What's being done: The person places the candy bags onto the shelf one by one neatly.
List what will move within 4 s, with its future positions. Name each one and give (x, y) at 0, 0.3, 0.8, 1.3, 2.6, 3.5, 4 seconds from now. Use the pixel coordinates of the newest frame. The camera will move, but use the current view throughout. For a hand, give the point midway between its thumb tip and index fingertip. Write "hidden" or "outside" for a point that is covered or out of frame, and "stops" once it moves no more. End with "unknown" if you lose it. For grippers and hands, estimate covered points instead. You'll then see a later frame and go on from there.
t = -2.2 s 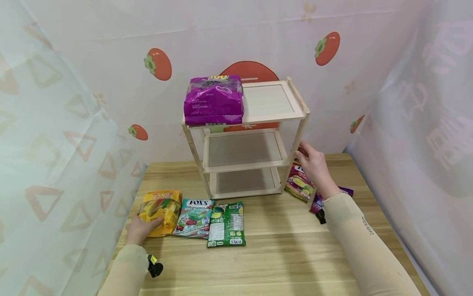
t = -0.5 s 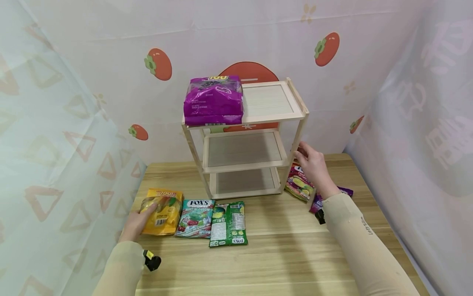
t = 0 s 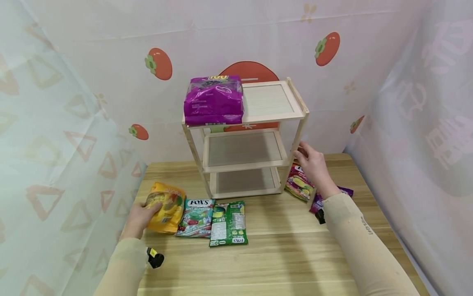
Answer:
yellow Lot 100 mango gummy bag: (165, 208) (171, 205) (180, 202) (189, 195) (194, 201) (190, 204) (190, 204)
left hand: (149, 204) (159, 201) (171, 201) (186, 201) (185, 197) (171, 208) (178, 213)

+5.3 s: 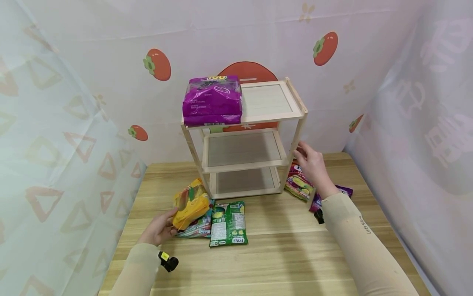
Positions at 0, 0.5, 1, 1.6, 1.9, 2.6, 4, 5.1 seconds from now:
yellow Lot 100 mango gummy bag: (191, 204) (191, 203) (190, 202) (188, 201) (186, 200) (179, 195) (163, 172) (186, 178)
left hand: (174, 212) (176, 212) (176, 208) (171, 206) (168, 205) (161, 201) (143, 185) (166, 187)

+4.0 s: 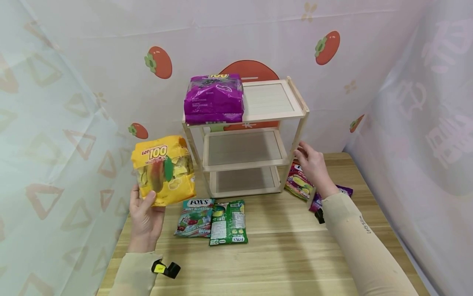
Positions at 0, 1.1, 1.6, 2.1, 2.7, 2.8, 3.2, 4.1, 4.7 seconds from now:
yellow Lot 100 mango gummy bag: (163, 170) (187, 176) (202, 178) (218, 180) (237, 180) (240, 180) (250, 175) (266, 164) (274, 147)
left hand: (144, 183) (166, 185) (180, 187) (194, 187) (211, 185) (213, 185) (222, 182) (237, 169) (244, 154)

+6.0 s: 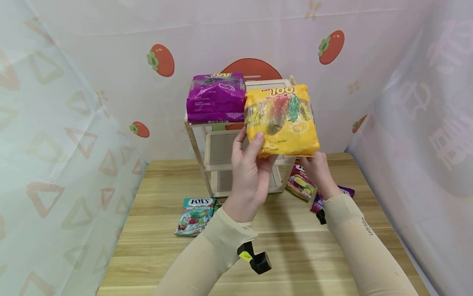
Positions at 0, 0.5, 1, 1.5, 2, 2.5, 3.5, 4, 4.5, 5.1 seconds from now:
yellow Lot 100 mango gummy bag: (281, 120) (282, 113) (283, 109) stops
left hand: (251, 127) (250, 118) (249, 115) (262, 114) (267, 115) (270, 114) (266, 111) (272, 115) (273, 117) (284, 115)

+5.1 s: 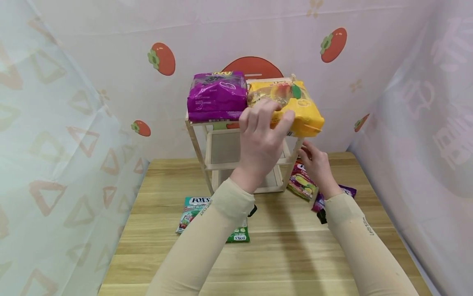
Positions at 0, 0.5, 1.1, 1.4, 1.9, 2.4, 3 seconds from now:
left hand: (285, 114) (292, 117) (286, 97) (285, 93) (274, 100) (268, 104) (261, 107)
right hand: (296, 145) (296, 146) (295, 145) (296, 144) (299, 140) (313, 110) (305, 108)

